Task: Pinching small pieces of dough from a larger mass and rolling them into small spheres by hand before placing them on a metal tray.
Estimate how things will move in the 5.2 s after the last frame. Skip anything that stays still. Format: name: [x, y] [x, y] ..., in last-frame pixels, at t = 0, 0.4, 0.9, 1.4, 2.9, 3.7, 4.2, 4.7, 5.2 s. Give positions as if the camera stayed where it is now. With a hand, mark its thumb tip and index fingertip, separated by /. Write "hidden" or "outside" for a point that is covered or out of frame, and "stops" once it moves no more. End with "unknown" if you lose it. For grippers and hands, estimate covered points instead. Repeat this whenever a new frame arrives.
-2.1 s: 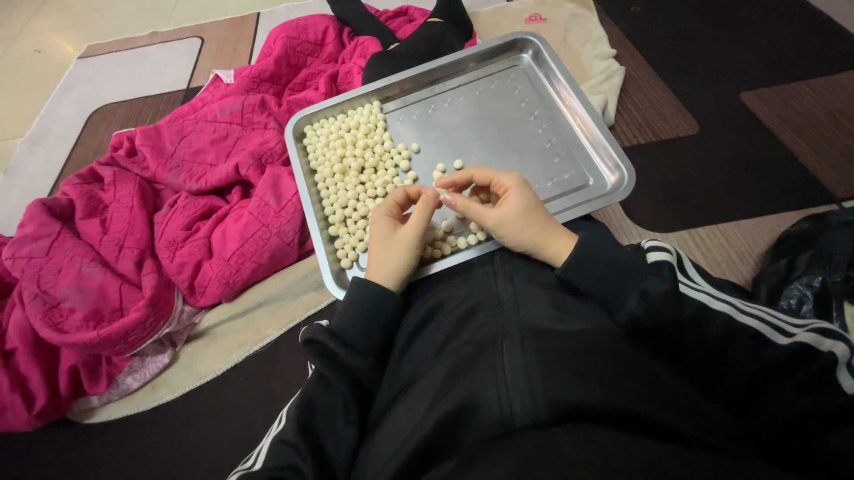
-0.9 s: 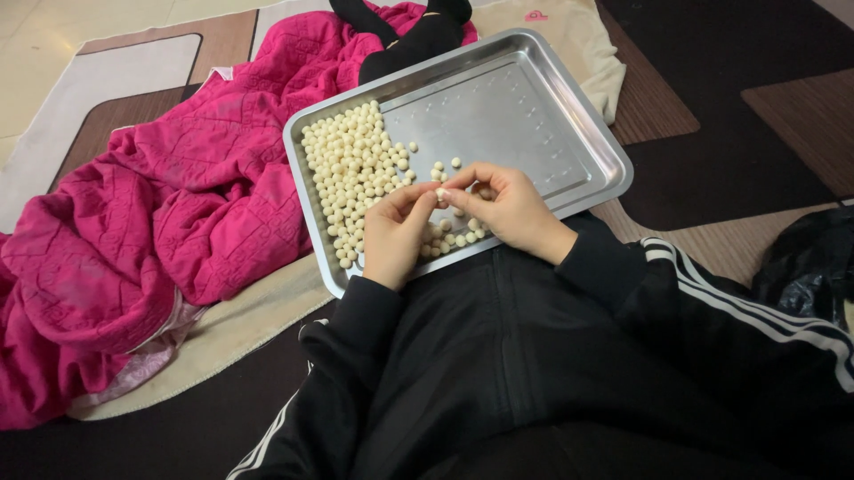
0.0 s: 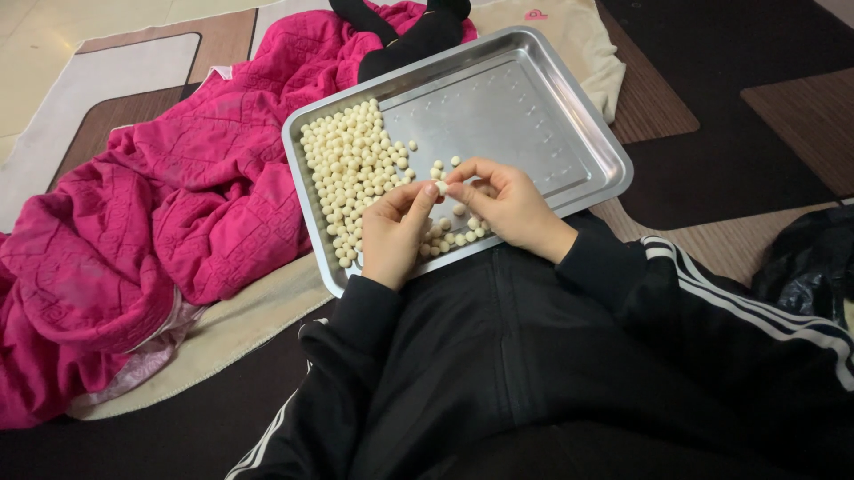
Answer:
left hand: [431, 189]/[435, 183] [425, 189]/[442, 198] [421, 183]/[440, 204] [441, 199]/[430, 178] [441, 199]/[445, 192] [441, 208]/[445, 191] [440, 195]/[444, 193] [438, 197]/[440, 190] [430, 195]/[440, 194]
right hand: [451, 187]/[448, 184] [448, 195]/[442, 162] [450, 188]/[442, 192] [457, 188]/[441, 183] [447, 204]/[448, 193] [448, 191]/[437, 175] [455, 186]/[438, 177] [447, 191]/[436, 174] [443, 208]/[440, 180]

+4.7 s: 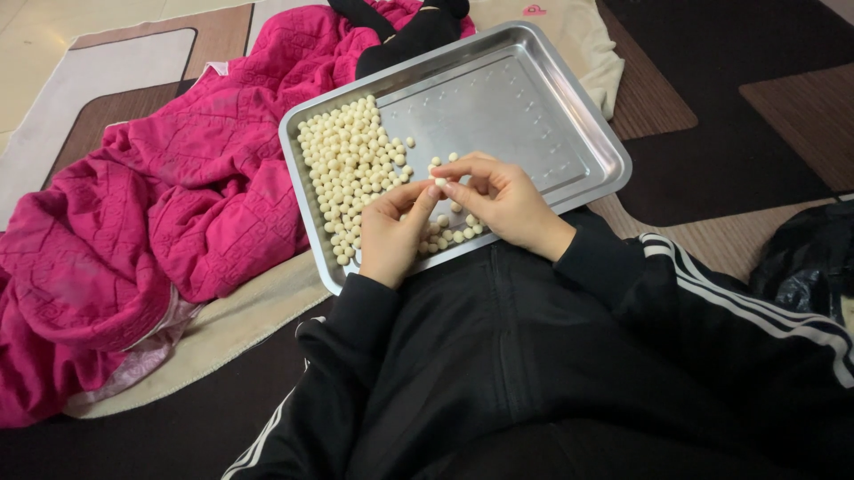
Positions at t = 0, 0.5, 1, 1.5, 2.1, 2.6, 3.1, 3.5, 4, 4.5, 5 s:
left hand: [435, 191]/[437, 184] [427, 189]/[437, 188] [429, 186]/[438, 190] [403, 172]/[424, 177] [392, 175]/[406, 163] [403, 180]/[411, 159] [438, 194]/[437, 186] [441, 197]/[434, 191] [441, 203]/[434, 194] [427, 187]/[439, 183] [439, 193]/[439, 172]
right hand: [444, 185]/[432, 167] [440, 202]/[436, 173] [442, 203]/[437, 175] [446, 189]/[442, 174] [453, 195]/[433, 174] [435, 222]/[425, 200] [446, 190]/[443, 186] [443, 189]/[441, 186] [453, 175]/[451, 177] [449, 177]/[443, 169] [444, 184]/[441, 168]

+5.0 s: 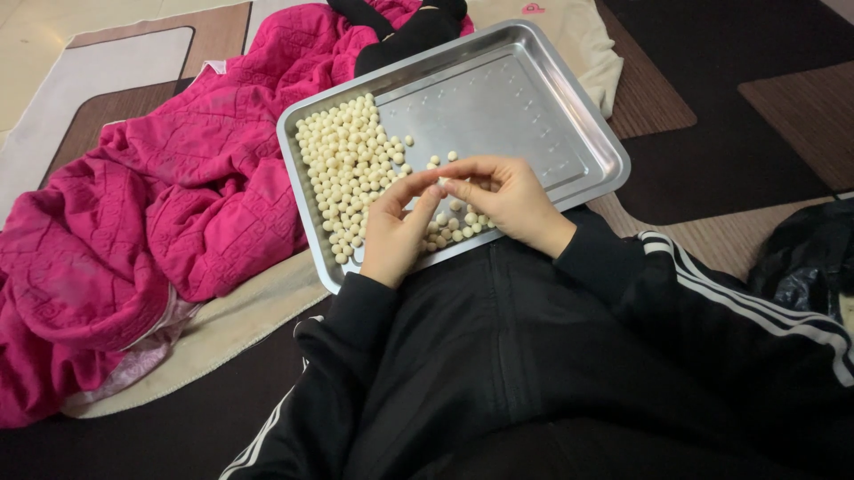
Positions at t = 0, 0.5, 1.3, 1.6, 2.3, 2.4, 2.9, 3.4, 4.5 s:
left hand: [438, 192]/[438, 172] [442, 198]/[436, 183] [434, 196]/[432, 186] [436, 191]/[430, 178] [419, 182]/[413, 173] [417, 179]/[426, 178] [442, 193]/[430, 164] [439, 192]/[432, 166] [435, 194]/[449, 205]
right hand: [443, 184]/[440, 168] [449, 186]/[441, 168] [445, 189]/[441, 177] [445, 186]/[439, 180] [440, 202]/[438, 191] [444, 200]/[443, 193] [449, 188]/[441, 186] [452, 185]/[440, 185] [445, 193]/[450, 180]

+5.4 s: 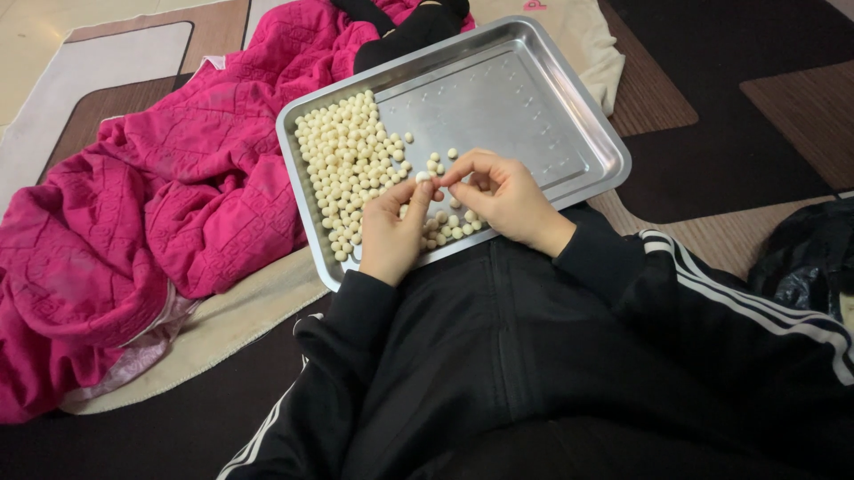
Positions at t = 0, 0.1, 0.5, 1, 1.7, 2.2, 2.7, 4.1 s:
small dough ball: [423, 177] [425, 178] [441, 182] [440, 178] [441, 184] [443, 178] [428, 176] hidden
larger lump of dough: [404, 211] [404, 212] [417, 215] [408, 211] [408, 211] [413, 214] [406, 212] [431, 199]
left hand: [428, 186]/[444, 187] [428, 188]/[440, 187] [448, 200]/[451, 184] [437, 188]/[443, 190] [433, 189]/[440, 190] [396, 171]/[422, 163] [387, 174]/[409, 158] [448, 194]/[446, 168]
right hand: [452, 191]/[443, 186] [450, 189]/[441, 182] [447, 179]/[435, 171] [451, 181]/[437, 171] [440, 200]/[431, 170] [444, 188]/[437, 169] [451, 189]/[434, 172] [447, 194]/[440, 187]

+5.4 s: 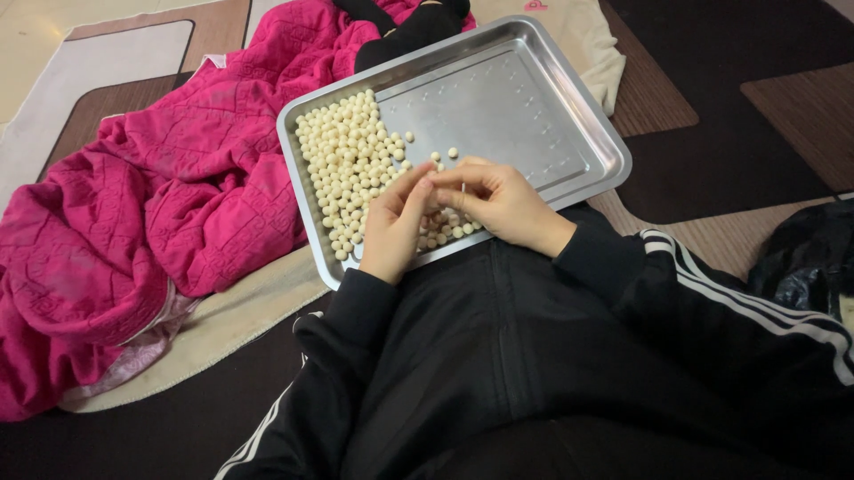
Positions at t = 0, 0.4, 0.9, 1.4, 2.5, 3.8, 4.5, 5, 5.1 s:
small dough ball: hidden hidden [454, 177] [456, 174] [442, 186] [438, 180] [437, 188] [436, 179] [437, 180]
larger lump of dough: hidden hidden hidden [420, 209] hidden [401, 212] stops
left hand: [424, 186]/[432, 166] [433, 188]/[434, 164] [439, 190]/[448, 189] [439, 194]/[443, 195] [428, 187]/[436, 189] [439, 186]/[430, 180] [422, 182]/[419, 164] [439, 189]/[429, 167] [440, 190]/[431, 168]
right hand: [438, 197]/[428, 178] [439, 197]/[430, 184] [447, 179]/[442, 180] [451, 171]/[448, 179] [450, 195]/[448, 158] [447, 187]/[439, 183] [442, 193]/[436, 181] [448, 191]/[438, 186] [446, 192]/[439, 187]

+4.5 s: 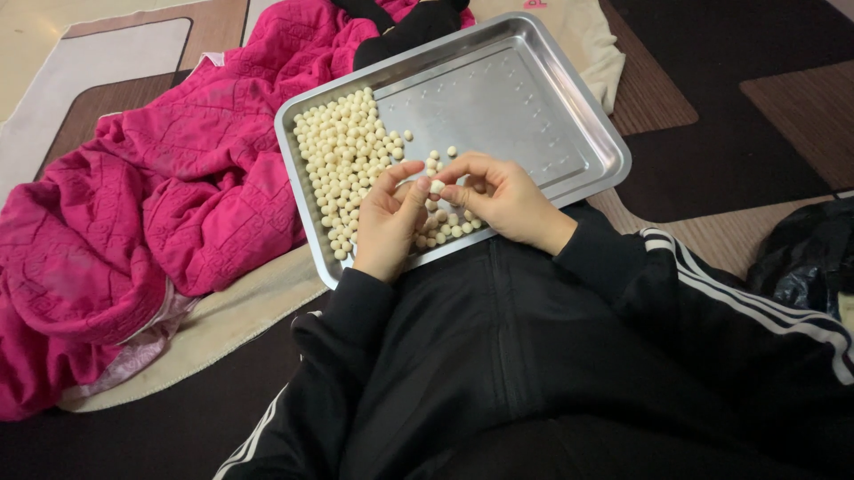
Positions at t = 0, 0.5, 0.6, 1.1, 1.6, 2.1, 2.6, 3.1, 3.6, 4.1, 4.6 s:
small dough ball: [436, 187] [435, 177] [436, 178] [439, 179] [440, 179] [421, 173] [437, 186] [443, 181] stops
left hand: [421, 180]/[419, 162] [438, 187]/[428, 165] [439, 188]/[430, 166] [431, 188]/[445, 187] [438, 189]/[452, 194] [421, 181]/[437, 182] [435, 196]/[447, 191] [439, 193]/[443, 188] [431, 186]/[438, 179] [436, 188]/[442, 191] [433, 184]/[444, 199]
right hand: [441, 191]/[435, 179] [447, 189]/[438, 184] [446, 190]/[438, 185] [446, 193]/[449, 182] [446, 194]/[453, 181] [452, 189]/[447, 180] [443, 185]/[434, 168] [457, 175]/[438, 170] [444, 192]/[432, 167] [437, 194]/[433, 174] [441, 200]/[436, 175]

